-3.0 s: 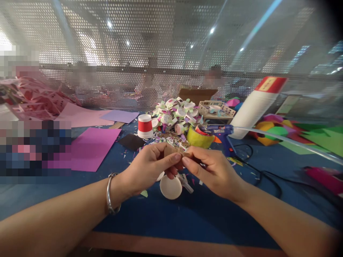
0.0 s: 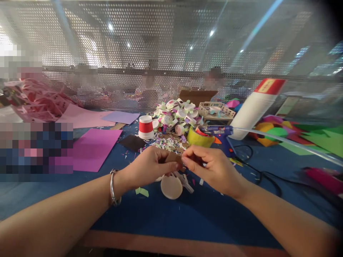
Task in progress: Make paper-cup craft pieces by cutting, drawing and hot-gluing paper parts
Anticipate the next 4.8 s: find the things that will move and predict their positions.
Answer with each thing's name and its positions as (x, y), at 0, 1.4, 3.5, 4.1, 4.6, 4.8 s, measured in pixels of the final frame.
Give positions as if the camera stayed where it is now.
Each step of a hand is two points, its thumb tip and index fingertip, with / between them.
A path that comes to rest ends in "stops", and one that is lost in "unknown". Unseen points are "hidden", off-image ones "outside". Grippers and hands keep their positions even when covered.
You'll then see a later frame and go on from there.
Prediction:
blue hot glue gun: (222, 134) (222, 134) hidden (212, 134) stops
small brown cardboard disc: (173, 158) (159, 140) (162, 139) (163, 137) (158, 155) (153, 160)
left hand: (184, 165)/(166, 172) (167, 140)/(167, 146) (167, 143)/(164, 134) (169, 136)/(166, 140) (161, 154)/(156, 158) (155, 157)/(149, 164)
right hand: (184, 160)/(185, 166) (194, 149)/(197, 155) unknown

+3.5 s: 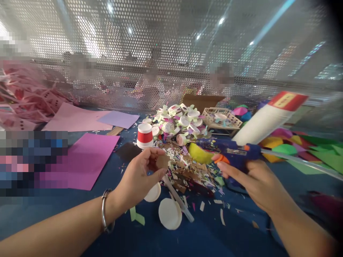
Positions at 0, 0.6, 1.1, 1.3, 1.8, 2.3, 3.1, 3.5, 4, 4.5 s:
blue hot glue gun: hidden (220, 161) (220, 161) (218, 162) (216, 163) (217, 163) (214, 164) (214, 164) (213, 165) (220, 155)
small brown cardboard disc: (162, 162) (163, 161) (156, 184) (151, 188) (151, 192) (152, 194) (153, 191) (153, 193) (154, 191) (160, 166)
left hand: (167, 170)/(164, 155) (170, 163)/(166, 164) (160, 183)/(154, 188) (153, 184)/(146, 193) (152, 186)/(137, 190) (152, 188)/(138, 189) (150, 197)/(153, 186) (150, 198)/(157, 190) (153, 198)/(158, 189) (163, 166)/(162, 167)

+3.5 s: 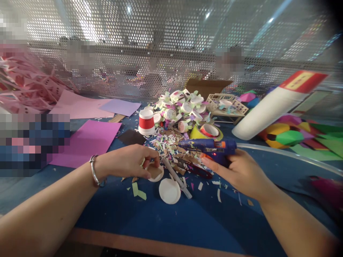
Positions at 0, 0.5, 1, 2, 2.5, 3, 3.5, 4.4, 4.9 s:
blue hot glue gun: (214, 146) (214, 147) (221, 138) (225, 138) stops
small brown cardboard disc: (154, 172) (155, 170) (161, 148) (159, 145) (164, 153) (170, 171) (170, 175) (171, 169) (171, 166)
left hand: (151, 176)/(158, 170) (153, 176)/(158, 169) (163, 147)/(163, 149) (167, 148)/(164, 150) (175, 157)/(171, 161) (172, 177)/(166, 182) (173, 175)/(169, 185) (187, 198)/(188, 203) (181, 172)/(175, 173)
right hand: (203, 158)/(198, 153) (202, 158)/(197, 154) (208, 148)/(215, 158) unknown

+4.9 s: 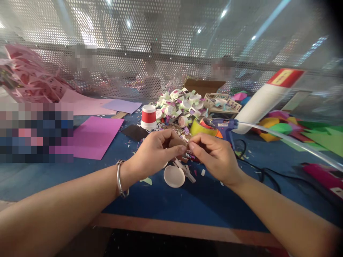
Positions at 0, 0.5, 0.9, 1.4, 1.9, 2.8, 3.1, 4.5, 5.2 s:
small brown cardboard disc: (178, 144) (174, 140) (176, 146) (181, 151) (180, 149) (179, 144) (181, 146) (179, 148) (164, 136)
left hand: (187, 148)/(182, 149) (183, 141)/(177, 141) (179, 151)/(179, 149) (181, 158)/(183, 157) (197, 161)/(198, 167) (188, 146)/(179, 142) (193, 150)/(184, 145) (187, 153)/(183, 150) (173, 142)/(171, 142)
right hand: (189, 144)/(191, 151) (188, 138)/(189, 142) (183, 150)/(182, 154) (189, 155)/(196, 165) (201, 155)/(206, 166) (189, 149)/(188, 154) (191, 152)/(193, 159) (187, 150)/(190, 157) (212, 136)/(216, 142)

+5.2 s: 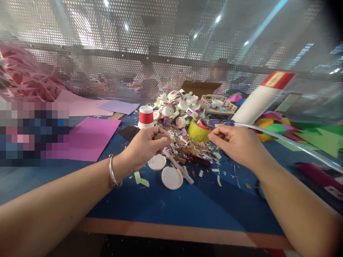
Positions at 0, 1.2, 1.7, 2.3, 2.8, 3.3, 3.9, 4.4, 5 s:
blue hot glue gun: (221, 124) (225, 122) (236, 112) (211, 126) (209, 130) (208, 131) (208, 132) (208, 132) (218, 125)
small brown cardboard disc: (162, 137) (168, 136) (166, 135) (166, 134) (166, 136) (167, 137) (167, 138) (167, 138) (171, 138)
left hand: (170, 143)/(168, 143) (169, 136)/(173, 137) (168, 134)/(171, 136) (167, 136)/(164, 131) (171, 137)/(164, 132) (172, 133)/(165, 133) (171, 135)/(167, 133) (170, 136)/(166, 133) (171, 139)/(167, 134)
right hand: (209, 137)/(213, 143) (222, 132)/(227, 135) (222, 126)/(230, 134) (203, 139)/(210, 150) (199, 144)/(205, 151) (199, 143)/(213, 158) (200, 143)/(215, 158) (200, 143)/(211, 155) (210, 135)/(224, 148)

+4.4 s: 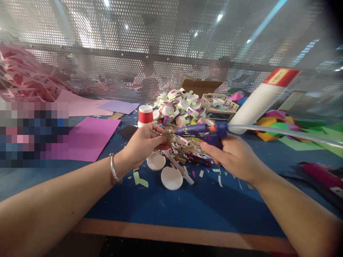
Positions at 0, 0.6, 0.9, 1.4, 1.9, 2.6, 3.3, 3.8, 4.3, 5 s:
blue hot glue gun: (207, 131) (218, 124) (235, 117) (222, 122) (224, 123) (225, 127) stops
small brown cardboard disc: (166, 138) (170, 138) (168, 137) (169, 137) (169, 135) (164, 132) (157, 124) (151, 113) (143, 107) (132, 153)
left hand: (169, 136)/(164, 133) (170, 138)/(166, 134) (168, 137)/(167, 135) (168, 138)/(167, 135) (167, 137)/(166, 134) (163, 128)/(161, 130) (155, 121)/(153, 121) (147, 110)/(142, 113) (139, 102)/(138, 106) (134, 134)/(131, 126)
right hand: (200, 143)/(211, 155) (210, 135)/(225, 148) (225, 130)/(235, 140) (218, 132)/(223, 135) (216, 134)/(226, 137) (219, 138)/(235, 146) (179, 171)/(180, 173) (184, 157)/(184, 162) (204, 138)/(203, 143) (196, 145)/(200, 153)

